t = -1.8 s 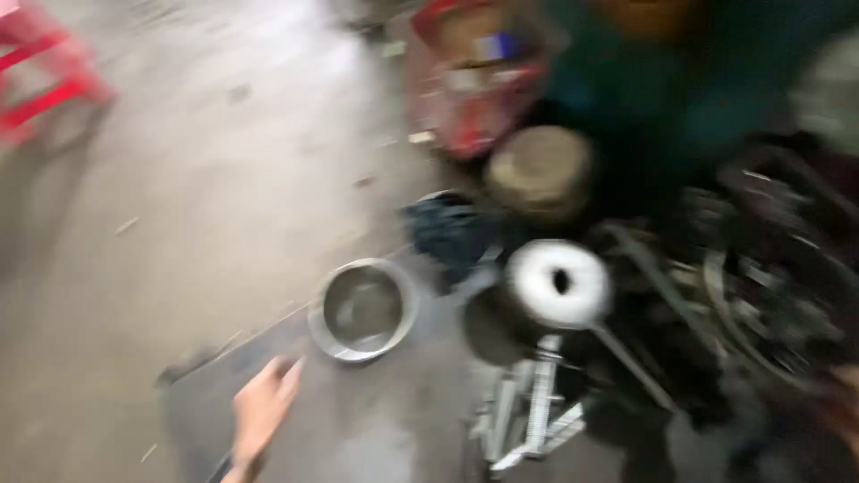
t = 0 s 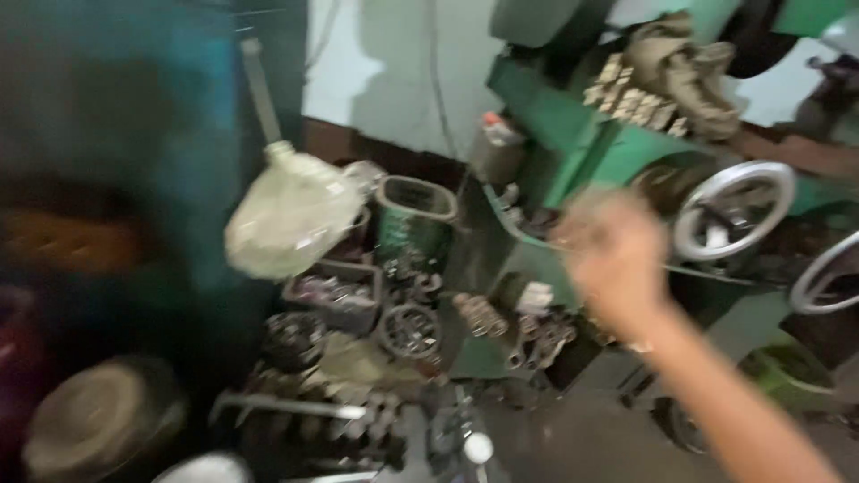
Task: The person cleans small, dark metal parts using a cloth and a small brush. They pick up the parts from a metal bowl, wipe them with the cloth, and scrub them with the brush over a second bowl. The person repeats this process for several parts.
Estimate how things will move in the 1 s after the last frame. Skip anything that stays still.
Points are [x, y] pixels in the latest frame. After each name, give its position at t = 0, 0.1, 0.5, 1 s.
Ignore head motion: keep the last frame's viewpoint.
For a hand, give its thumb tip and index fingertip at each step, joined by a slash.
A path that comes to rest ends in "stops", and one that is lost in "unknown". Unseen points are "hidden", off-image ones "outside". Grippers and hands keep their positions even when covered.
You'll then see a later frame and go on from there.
olive-khaki cloth: [682, 74] [682, 74] [673, 51] [482, 284]
right hand: [570, 239]/[574, 234] [672, 133]/[700, 117] [723, 38]/[729, 39] [435, 86]/[444, 74]

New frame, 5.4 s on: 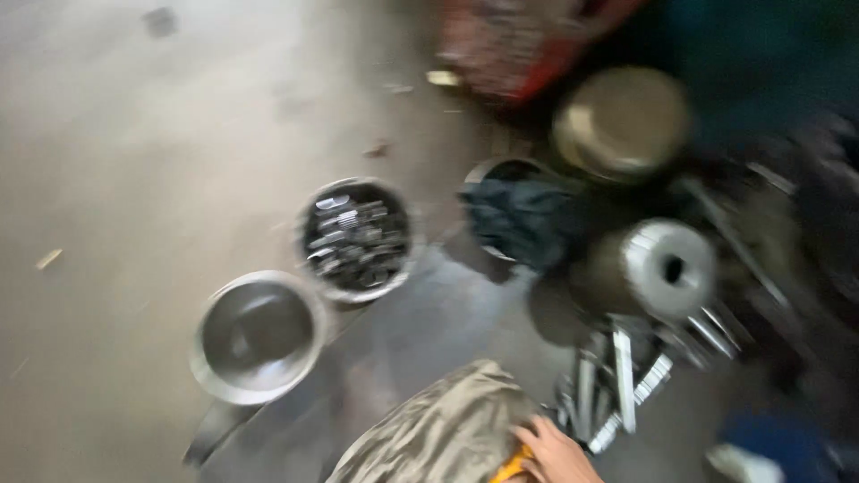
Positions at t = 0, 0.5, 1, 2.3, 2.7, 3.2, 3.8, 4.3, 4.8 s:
olive-khaki cloth: [436, 436] [456, 467] stops
metal pliers: hidden [555, 430] [556, 427] [405, 361] [317, 345] [316, 351] [317, 358] [317, 354] [322, 352]
small metal bearing ring: hidden hidden hidden [342, 320] [279, 355] [284, 357] [297, 358] stops
right hand: [526, 463]/[519, 438] outside/[523, 473] [545, 439]/[566, 440] [408, 382]/[397, 372] [325, 357]/[327, 347] [324, 365]/[330, 352] [325, 371]/[328, 360] [327, 369]/[325, 357] [330, 367]/[337, 358]

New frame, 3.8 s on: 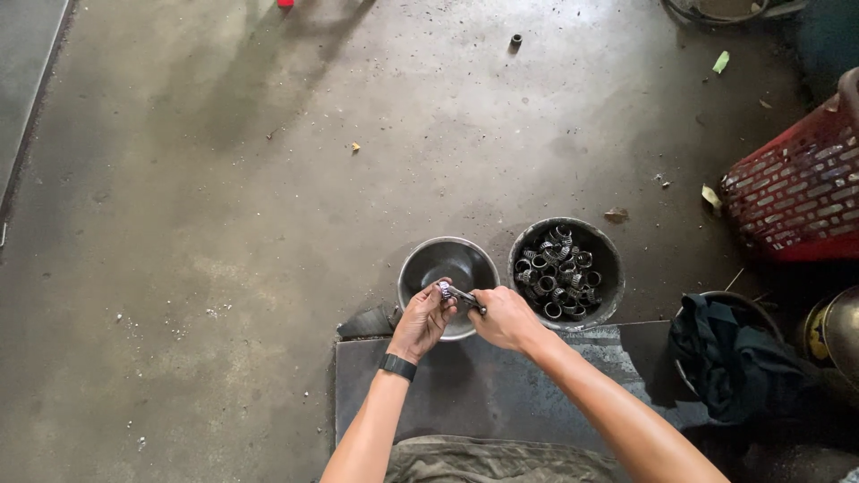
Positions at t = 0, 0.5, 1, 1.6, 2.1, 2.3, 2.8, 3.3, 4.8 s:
right hand: [471, 312]/[474, 305] [474, 312]/[473, 302] [474, 312]/[479, 308] [475, 313]/[478, 308] [480, 310]/[484, 306] [488, 308]/[494, 307] [486, 313]/[489, 306] [480, 315]/[486, 308] [485, 308]/[491, 308]

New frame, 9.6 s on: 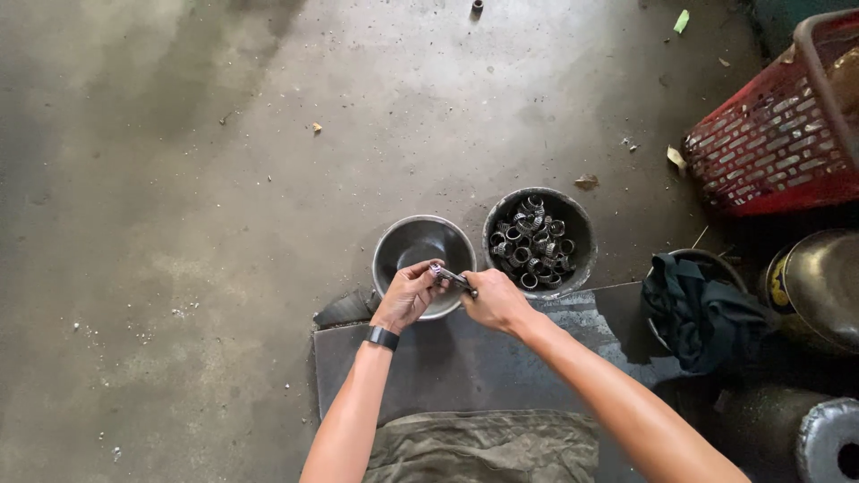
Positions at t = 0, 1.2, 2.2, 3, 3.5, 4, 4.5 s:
metal pliers: [458, 279] [472, 266] [518, 223] [458, 262] [452, 264] [453, 269] [453, 271]
left hand: [431, 269]/[441, 264] [432, 265]/[440, 261] [457, 262]/[463, 253] [438, 257]/[432, 240] [423, 255]/[435, 247] [422, 258]/[434, 258] [428, 264]/[437, 262]
right hand: [462, 295]/[466, 286] [482, 282]/[486, 273] [518, 235]/[522, 233] [466, 276]/[471, 273] [460, 279]/[466, 274] [460, 284]/[463, 280] [468, 285]/[472, 280]

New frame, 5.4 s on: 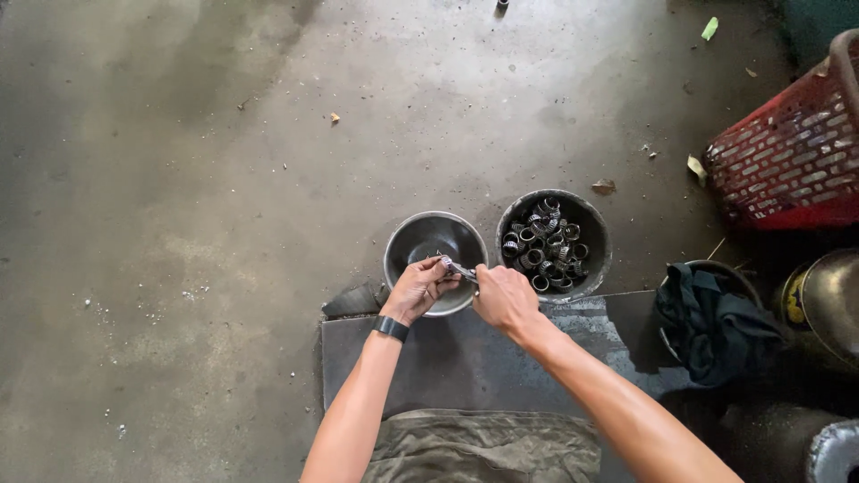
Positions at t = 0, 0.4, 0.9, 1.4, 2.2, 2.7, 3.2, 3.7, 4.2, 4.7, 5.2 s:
metal pliers: [466, 272] [468, 270] [468, 270] [466, 269] [466, 271] [468, 270] [465, 274] [465, 275] [464, 273] [522, 263] [511, 287]
left hand: [441, 261]/[450, 260] [442, 260]/[450, 258] [443, 260]/[451, 258] [441, 259]/[450, 257] [439, 260]/[450, 256] [443, 262]/[451, 258] [440, 261]/[448, 261] [442, 264]/[449, 261] [439, 264]/[445, 261] [485, 220]/[487, 217] [471, 241]/[469, 235]
right hand: [482, 288]/[487, 285] [481, 286]/[488, 282] [484, 285]/[486, 280] [482, 286]/[487, 282] [476, 285]/[477, 284] [480, 285]/[484, 281] [480, 291]/[483, 285] [476, 289]/[483, 285] [486, 289]/[489, 286] [524, 290]/[528, 279] [513, 306]/[515, 299]

